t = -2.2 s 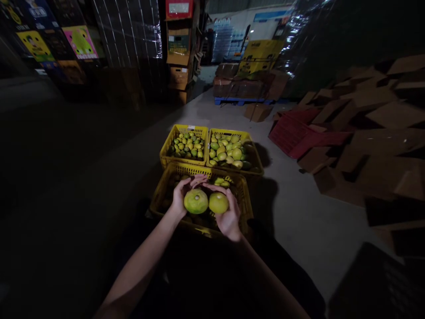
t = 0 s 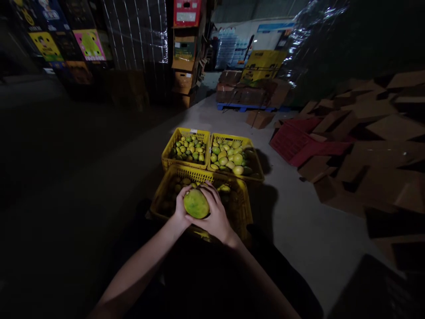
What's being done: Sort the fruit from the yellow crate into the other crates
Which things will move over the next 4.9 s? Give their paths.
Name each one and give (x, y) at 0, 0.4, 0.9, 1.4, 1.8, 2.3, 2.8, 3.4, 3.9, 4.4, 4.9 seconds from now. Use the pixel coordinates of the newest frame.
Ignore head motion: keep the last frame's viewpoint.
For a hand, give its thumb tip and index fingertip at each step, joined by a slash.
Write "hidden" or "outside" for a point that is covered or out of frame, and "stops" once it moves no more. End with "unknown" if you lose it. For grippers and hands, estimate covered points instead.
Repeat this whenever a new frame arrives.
large green-yellow lemon: (197, 204) (222, 189) (217, 193) (214, 193) (215, 201) (216, 200) (221, 196) (222, 190) (223, 190) (225, 186) (219, 195)
small yellow-green lemon: (202, 186) (191, 182) (197, 189) (195, 194) (196, 197) (199, 197) (203, 193) (201, 187) (201, 185) (201, 182) (197, 191)
right hand: (189, 217)/(196, 188) (212, 193)/(226, 177) (211, 196)/(222, 182) (206, 198)/(212, 186) (215, 189)/(206, 197) (217, 186)/(207, 195) (220, 188)/(216, 190) (212, 196)/(226, 180) (212, 197)/(228, 180) (224, 194)/(228, 179) (227, 186)/(218, 185)

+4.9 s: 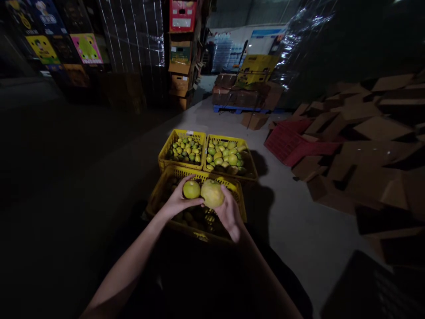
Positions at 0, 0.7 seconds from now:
left hand: (203, 201)/(198, 176) (196, 186)/(193, 183)

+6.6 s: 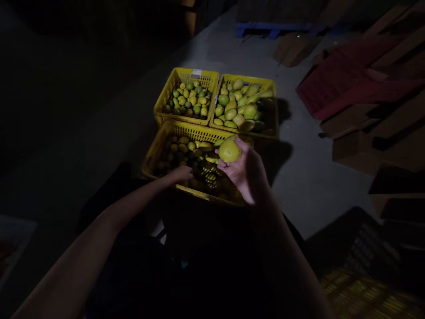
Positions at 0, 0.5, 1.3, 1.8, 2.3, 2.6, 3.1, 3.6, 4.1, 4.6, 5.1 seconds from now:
small bright yellow lemon: (230, 151) (269, 152) (236, 154) (227, 159) (197, 169) (222, 163) (217, 164) (213, 166) (210, 168) (214, 159) (216, 156)
large dark green lemon: hidden hidden (196, 132) (177, 140) (177, 149) (203, 147) (192, 158) (189, 160) (186, 159) (188, 151) (190, 153)
right hand: (236, 139)/(230, 144) (286, 143)/(272, 148) (240, 143)/(234, 147) (231, 145)/(219, 150) (189, 164)/(190, 159) (207, 155)/(215, 154) (200, 163)/(208, 158) (193, 170)/(204, 156) (190, 171)/(201, 158) (216, 145)/(211, 152) (220, 143)/(216, 146)

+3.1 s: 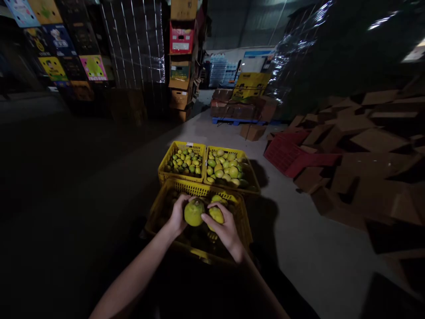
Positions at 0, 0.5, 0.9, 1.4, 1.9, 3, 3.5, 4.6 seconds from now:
small bright yellow lemon: (215, 216) (212, 219) (210, 220) (212, 213) (213, 210) (185, 200) (190, 204) (188, 202)
large dark green lemon: (195, 212) (193, 213) (191, 212) (189, 206) (191, 207) (210, 210) stops
left hand: (190, 199)/(194, 198) (188, 198)/(192, 202) (186, 196)/(191, 200) (183, 196)/(193, 197) (187, 196)/(197, 199) (179, 183)/(191, 193) (183, 186)/(195, 195) (186, 192)/(190, 193)
right hand: (202, 215)/(207, 211) (196, 222)/(204, 209) (195, 223)/(203, 211) (212, 201)/(209, 206) (215, 199)/(212, 202) (202, 212)/(212, 196) (198, 214)/(209, 197) (215, 205)/(210, 204)

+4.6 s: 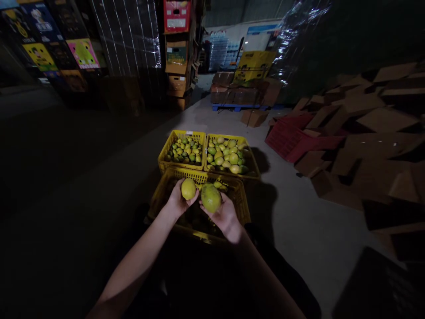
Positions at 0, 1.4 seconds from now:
small bright yellow lemon: (189, 189) (188, 204)
large dark green lemon: (211, 198) (214, 210)
left hand: (186, 179)/(190, 180) (197, 189)/(199, 203)
right hand: (215, 190)/(210, 189) (218, 193)/(206, 198)

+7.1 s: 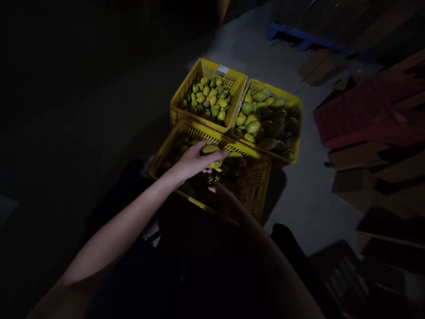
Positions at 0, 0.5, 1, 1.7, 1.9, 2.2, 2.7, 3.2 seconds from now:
small pale yellow-green lemon: (212, 156) (203, 147) (214, 150) (238, 169) (239, 168) (235, 161) (215, 163) (211, 166)
large light green lemon: hidden hidden (234, 163) (273, 181) (273, 182) (273, 185) (261, 188) (257, 190)
left hand: (227, 153)/(220, 152) (217, 140)/(211, 142) (229, 164)/(222, 148) (251, 190)/(243, 160) (253, 189)/(246, 158) (235, 151)/(235, 153) (212, 149)/(227, 156) (214, 151)/(224, 162)

